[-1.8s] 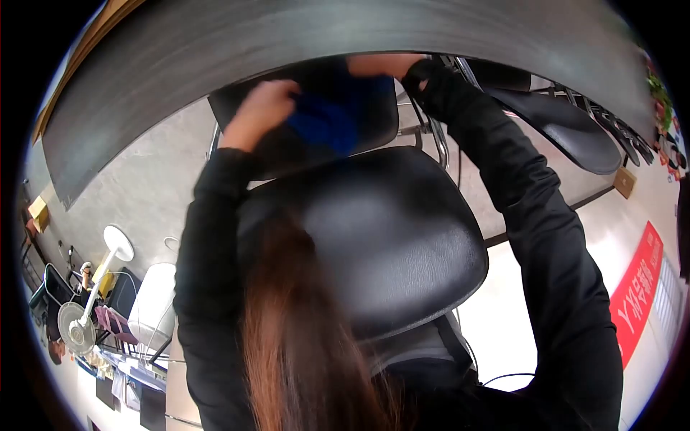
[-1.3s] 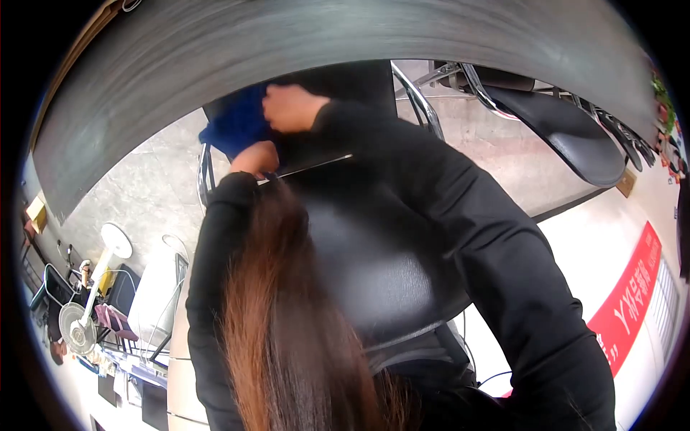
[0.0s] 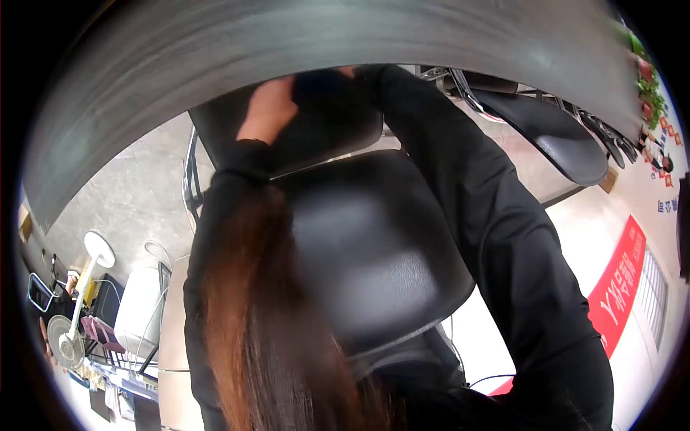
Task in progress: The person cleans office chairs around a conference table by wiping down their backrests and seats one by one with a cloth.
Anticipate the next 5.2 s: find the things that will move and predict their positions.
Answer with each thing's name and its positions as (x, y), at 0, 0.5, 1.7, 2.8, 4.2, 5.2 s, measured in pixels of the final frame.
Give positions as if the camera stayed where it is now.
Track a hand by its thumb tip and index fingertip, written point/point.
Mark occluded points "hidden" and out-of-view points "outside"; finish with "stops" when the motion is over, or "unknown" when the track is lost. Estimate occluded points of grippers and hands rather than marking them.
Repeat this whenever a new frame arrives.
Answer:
blue cloth: (318, 84) (328, 131) (334, 81) (329, 73) (215, 133) (239, 162)
left hand: (288, 98)/(293, 84) (285, 121)/(296, 114) (320, 112)/(324, 101) (321, 104)/(323, 102) (232, 173)/(234, 169) (225, 161)/(224, 157)
right hand: (320, 55)/(319, 50) (349, 92)/(348, 84) (342, 68)/(338, 54) (327, 61)/(332, 49) (232, 159)/(209, 154) (241, 156)/(225, 149)

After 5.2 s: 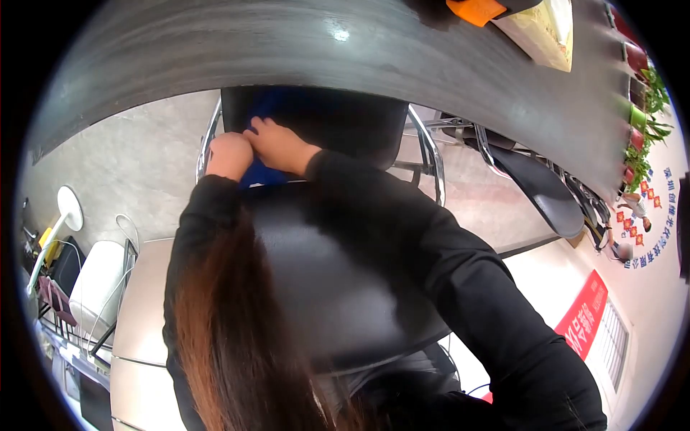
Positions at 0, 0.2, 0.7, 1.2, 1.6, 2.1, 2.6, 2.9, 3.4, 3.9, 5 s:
blue cloth: (261, 156) (263, 123) (378, 224) (439, 384) (444, 376) (467, 358) (502, 338) (550, 311) (504, 319) (511, 403) (104, 336)
black chair with chrome frame: (318, 215) (318, 215) (352, 221) (427, 344) (433, 314) (434, 267) (426, 213) (412, 184) (392, 161) (324, 161) (324, 161)
left hand: (245, 151)/(244, 147) (260, 159)/(256, 160) (352, 255)/(340, 243) (391, 395)/(383, 396) (391, 391)/(382, 391) (398, 367)/(389, 361) (439, 353)/(418, 345) (510, 317)/(475, 312) (431, 317)/(406, 313) (400, 423)/(389, 399) outside
right hand: (266, 150)/(252, 138) (274, 152)/(268, 145) (397, 220)/(398, 210) (457, 384)/(472, 376) (471, 369)/(484, 364) (507, 357)/(520, 349) (539, 332)/(554, 322) (584, 305)/(594, 294) (546, 322)/(558, 310) (516, 377)/(530, 367) (112, 342)/(106, 326)

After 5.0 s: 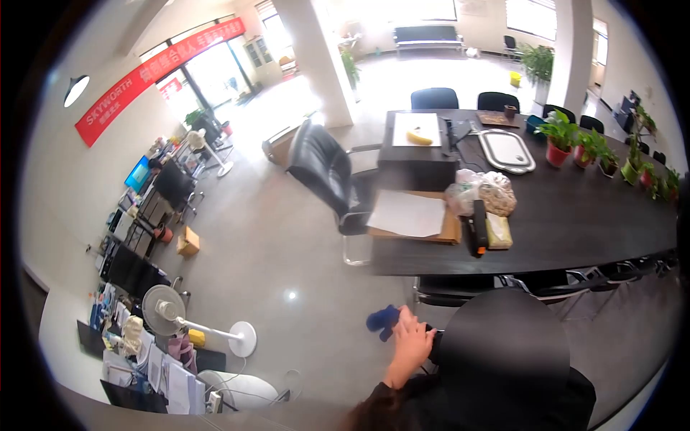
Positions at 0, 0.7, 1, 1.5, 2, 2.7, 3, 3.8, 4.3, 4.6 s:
blue cloth: (384, 320) (342, 279) (323, 239) (268, 204) (263, 165) (278, 119) (302, 117) (343, 99) (351, 74) (373, 72)
left hand: (429, 331)/(421, 321) (353, 282)/(353, 256) (313, 252)/(316, 234) (249, 216)/(254, 206) (246, 171)/(251, 161) (262, 124)/(267, 117) (274, 114)/(281, 106) (326, 86)/(329, 85) (351, 74)/(357, 69) (370, 74)/(373, 73)
right hand: (392, 318)/(388, 318) (353, 268)/(347, 272) (328, 231)/(327, 236) (276, 196)/(275, 198) (269, 161)/(268, 162) (283, 117)/(281, 118) (307, 116)/(306, 115) (348, 97)/(347, 97) (354, 73)/(354, 74) (376, 68)/(378, 69)

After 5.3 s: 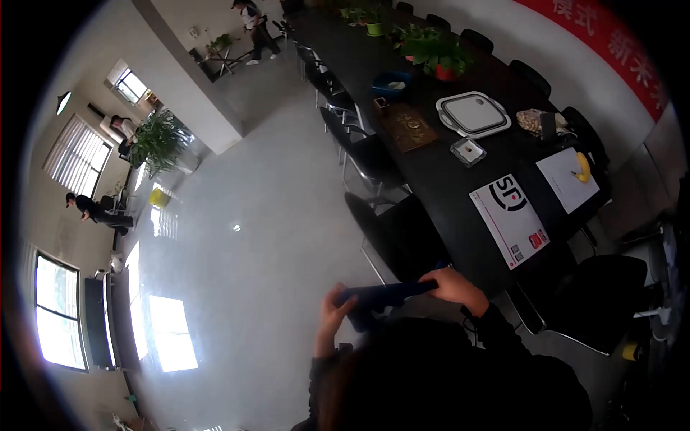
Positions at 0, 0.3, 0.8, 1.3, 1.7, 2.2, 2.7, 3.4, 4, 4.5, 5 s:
blue cloth: (379, 298) (367, 261) (337, 178) (387, 266) (377, 251) (378, 249) (380, 244) (343, 187) (341, 191) (371, 236) (369, 240)
left hand: (356, 297)/(351, 296) (326, 232)/(323, 231) (282, 188)/(274, 185) (343, 293)/(337, 291) (333, 255)/(323, 245) (378, 248)/(375, 248) (388, 248)/(376, 250) (351, 190)/(344, 194) (352, 192)/(345, 199) (380, 241)/(367, 244) (378, 240)/(365, 241)
right hand: (424, 296)/(420, 282) (411, 271)/(417, 262) (418, 180)/(418, 173) (452, 265)/(449, 261) (426, 224)/(426, 215) (385, 269)/(390, 246) (385, 272)/(390, 250) (348, 210)/(352, 194) (348, 213)/(352, 195) (376, 262)/(380, 243) (380, 263)/(384, 246)

